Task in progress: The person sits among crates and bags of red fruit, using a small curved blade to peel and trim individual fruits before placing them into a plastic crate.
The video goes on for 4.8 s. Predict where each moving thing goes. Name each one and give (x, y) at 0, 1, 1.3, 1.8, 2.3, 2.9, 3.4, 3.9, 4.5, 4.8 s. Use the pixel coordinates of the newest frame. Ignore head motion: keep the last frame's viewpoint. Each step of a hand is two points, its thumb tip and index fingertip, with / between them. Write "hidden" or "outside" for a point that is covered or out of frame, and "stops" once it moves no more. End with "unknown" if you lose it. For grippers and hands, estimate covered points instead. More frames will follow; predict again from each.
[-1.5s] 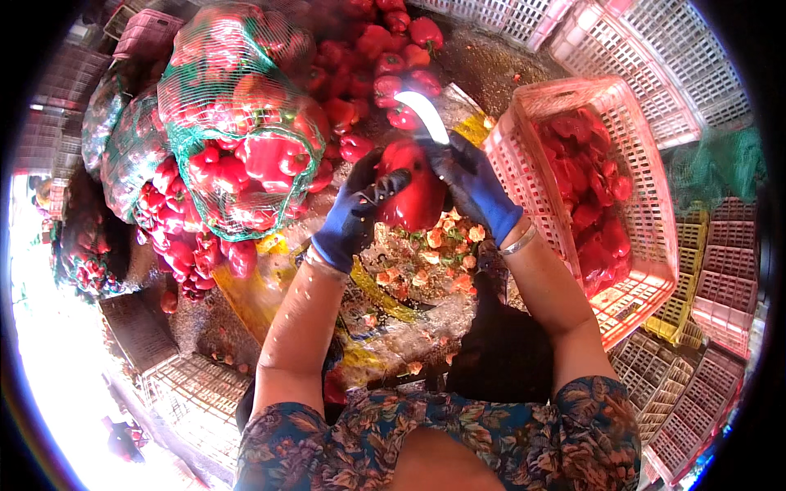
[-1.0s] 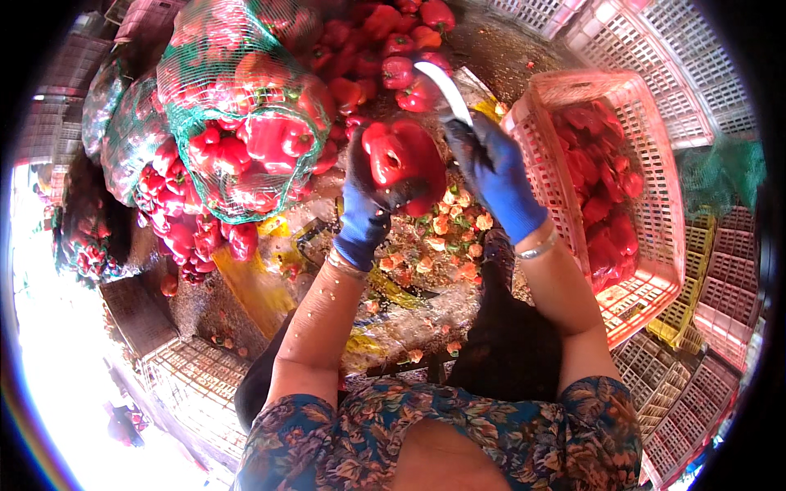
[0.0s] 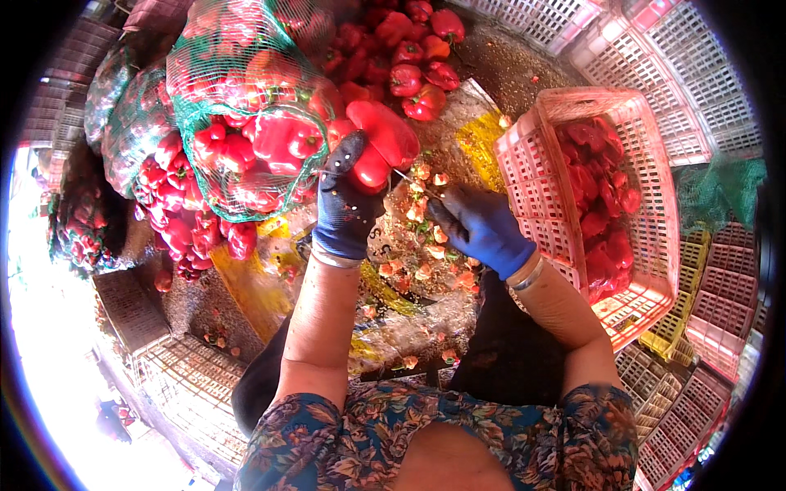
small curved knife: (424, 190) (512, 185) (563, 190) (596, 194) (488, 199) (503, 222) (513, 219) (540, 217) (510, 249) (500, 227)
red bell pepper: (373, 145) (425, 170) (418, 202) (434, 186) (443, 203) (450, 224) (453, 213) (429, 213) (594, 133) (596, 162)
red bell pepper half: hidden (468, 159) (496, 196) (623, 146) stops
left hand: (346, 144)/(359, 125) (406, 188)/(413, 165) (436, 207)/(448, 184) (451, 178)/(473, 166) (453, 179)/(478, 178) (479, 220)/(486, 196) (468, 193)/(485, 186) (441, 188)/(456, 188) (553, 115)/(564, 103) (278, 141)/(264, 135)
right hand: (439, 211)/(446, 199) (498, 174)/(487, 168) (540, 200)/(529, 173) (565, 199)/(573, 177) (465, 224)/(470, 182) (480, 245)/(476, 220) (483, 249)/(480, 220) (518, 242)/(502, 227) (493, 226)/(489, 223) (492, 216)/(487, 218)

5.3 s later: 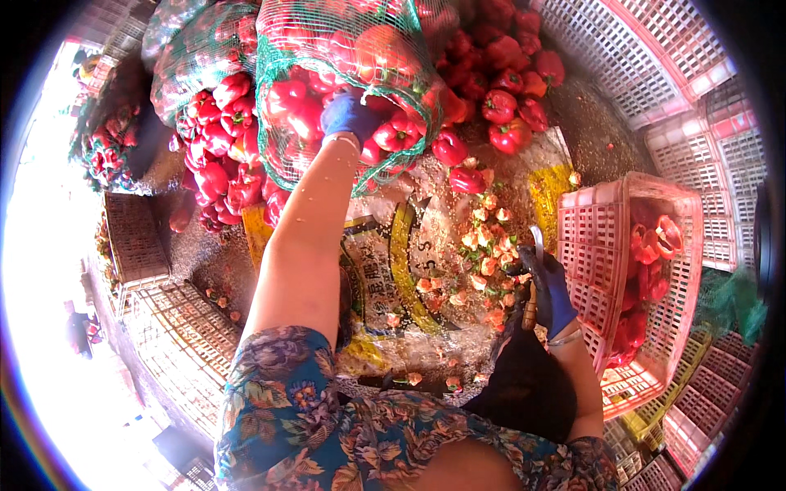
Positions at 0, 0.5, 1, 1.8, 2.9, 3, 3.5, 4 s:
small curved knife: (537, 264) (523, 220) (505, 240) (564, 289) (559, 232) (560, 233) (596, 241) (602, 249)
large red bell pepper: (375, 117) (424, 179) (469, 163) (526, 231) (525, 240) (524, 240) (490, 201) (534, 213)
left hand: (391, 118)/(351, 89) (423, 195)/(410, 161) (465, 173)/(455, 149) (524, 231)/(525, 204) (536, 271)/(521, 219) (535, 272)/(520, 222) (485, 201)/(488, 190) (549, 232)/(545, 207)
right hand: (531, 250)/(523, 253) (522, 223)/(508, 223) (511, 247)/(505, 245) (548, 257)/(541, 228) (556, 234)/(540, 224) (556, 235)/(540, 225) (583, 247)/(567, 243) (587, 251)/(587, 233)

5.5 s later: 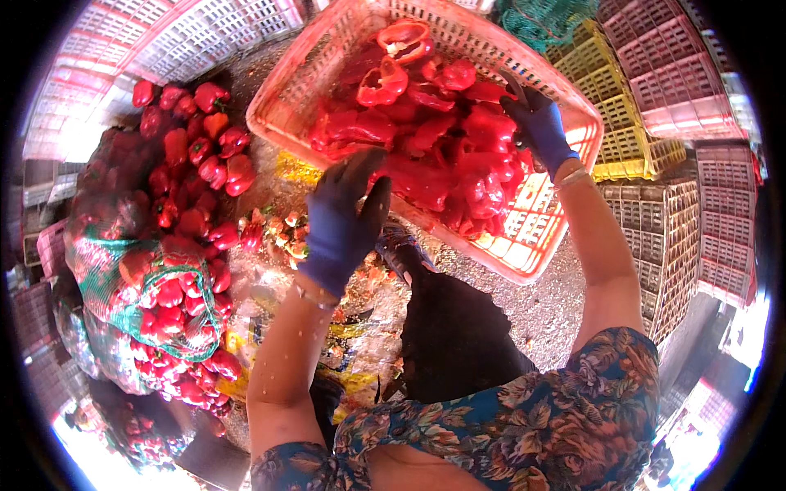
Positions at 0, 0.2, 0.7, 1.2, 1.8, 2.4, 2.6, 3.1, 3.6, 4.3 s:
small curved knife: (518, 98) (461, 87) (371, 86) (390, 92) (266, 223) (325, 281) (275, 274) (227, 272) (240, 241) (260, 230)
orange-red bell pepper: (138, 265) (138, 265) (138, 265) (138, 265) (138, 265) (181, 298) (206, 308) (205, 292) (215, 272) (224, 264)
left hand: (380, 181)/(381, 154) (345, 245)/(347, 227) (340, 257)/(336, 239) (278, 254)/(270, 242) (152, 293)/(153, 292) (175, 296)/(180, 286) (195, 311)/(195, 297) (191, 302)/(198, 275) (211, 279)/(204, 255) (222, 260)/(213, 248)
right hand: (504, 101)/(506, 96) (448, 95)/(448, 89) (366, 98)/(367, 85) (369, 93)/(373, 87) (238, 208)/(234, 205) (300, 278)/(311, 278) (258, 268)/(262, 268) (237, 279)/(238, 278) (222, 267)/(224, 233) (244, 253)/(247, 242)

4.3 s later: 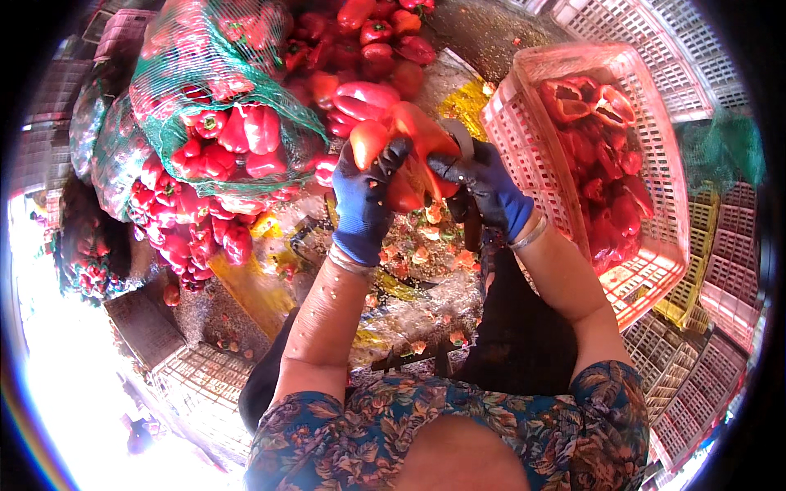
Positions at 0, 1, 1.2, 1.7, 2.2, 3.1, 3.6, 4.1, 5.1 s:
small curved knife: (464, 153) (438, 185) (453, 182) (471, 186) (480, 175) (572, 126) (551, 127) (631, 186) (433, 140)
orange-red bell pepper: (403, 153) (419, 163) (424, 167) (409, 173) (402, 152) (405, 177) (435, 182) (616, 118) (569, 108)
left hand: (401, 147)/(384, 127) (408, 161)/(413, 142) (424, 178)/(423, 146) (408, 161)/(416, 159) (377, 157)/(384, 139) (437, 177)/(432, 155) (469, 176)/(465, 153) (635, 152)/(609, 92) (365, 133)/(363, 126)
right hand: (434, 160)/(429, 151) (422, 212)/(406, 172) (432, 211)/(416, 175) (456, 210)/(429, 186) (447, 158)/(447, 143) (564, 126)/(569, 92) (545, 122)/(547, 119) (629, 154)/(629, 132) (417, 142)/(416, 146)

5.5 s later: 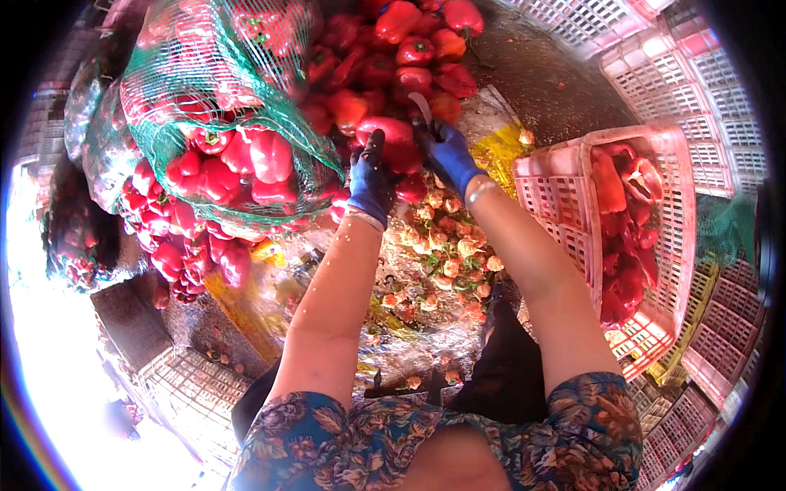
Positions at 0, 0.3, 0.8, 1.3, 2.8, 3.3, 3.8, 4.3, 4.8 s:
small curved knife: (425, 119) (424, 161) (408, 175) (409, 187) (511, 245) (503, 251) (530, 220) (527, 225) (531, 241)
long red bell pepper: (388, 142) (384, 169) (394, 200) (393, 211) (454, 226) (427, 219) (477, 259) (482, 284) (481, 301)
left hand: (375, 137)/(382, 135) (375, 163)/(387, 150) (394, 198)/(382, 162) (393, 209)/(376, 164) (437, 221)/(438, 194) (412, 212)/(413, 189) (482, 271)/(487, 208) (493, 255)/(486, 209) (476, 260)/(480, 213)
right hand: (415, 130)/(415, 129) (403, 172)/(404, 167) (413, 195)/(418, 189) (416, 207)/(419, 201) (489, 220)/(479, 223) (489, 232)/(474, 222) (503, 228)/(498, 215) (504, 237)/(497, 219) (497, 251)/(494, 215)

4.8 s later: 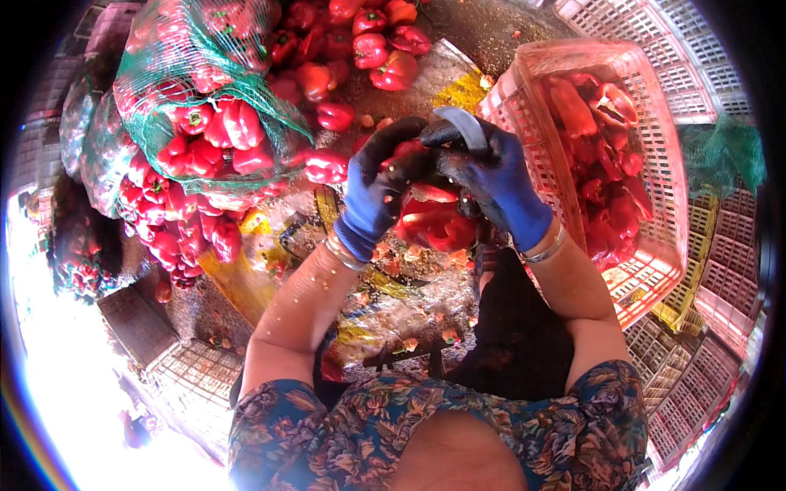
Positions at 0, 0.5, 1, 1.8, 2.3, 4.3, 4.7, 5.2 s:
small curved knife: (474, 141) (504, 140) (501, 126) (480, 158) (515, 243) (605, 193) (564, 168) (577, 112)
long red bell pepper: (430, 203) (409, 201) (388, 172) (397, 149) (416, 187) (577, 126) (597, 111) hidden
left hand: (417, 162)/(418, 125) (411, 182)/(415, 147) (369, 141)/(354, 110) (402, 172)/(399, 151) (336, 170)/(349, 155) (590, 171)/(632, 122) (322, 196)/(309, 184) (319, 165)/(320, 170)
right hand: (440, 154)/(432, 123) (483, 124)/(468, 110) (469, 128)/(468, 101) (439, 162)/(436, 142) (489, 183)/(459, 182) (603, 178)/(596, 158) (560, 164)/(562, 154) (577, 77)/(535, 57)

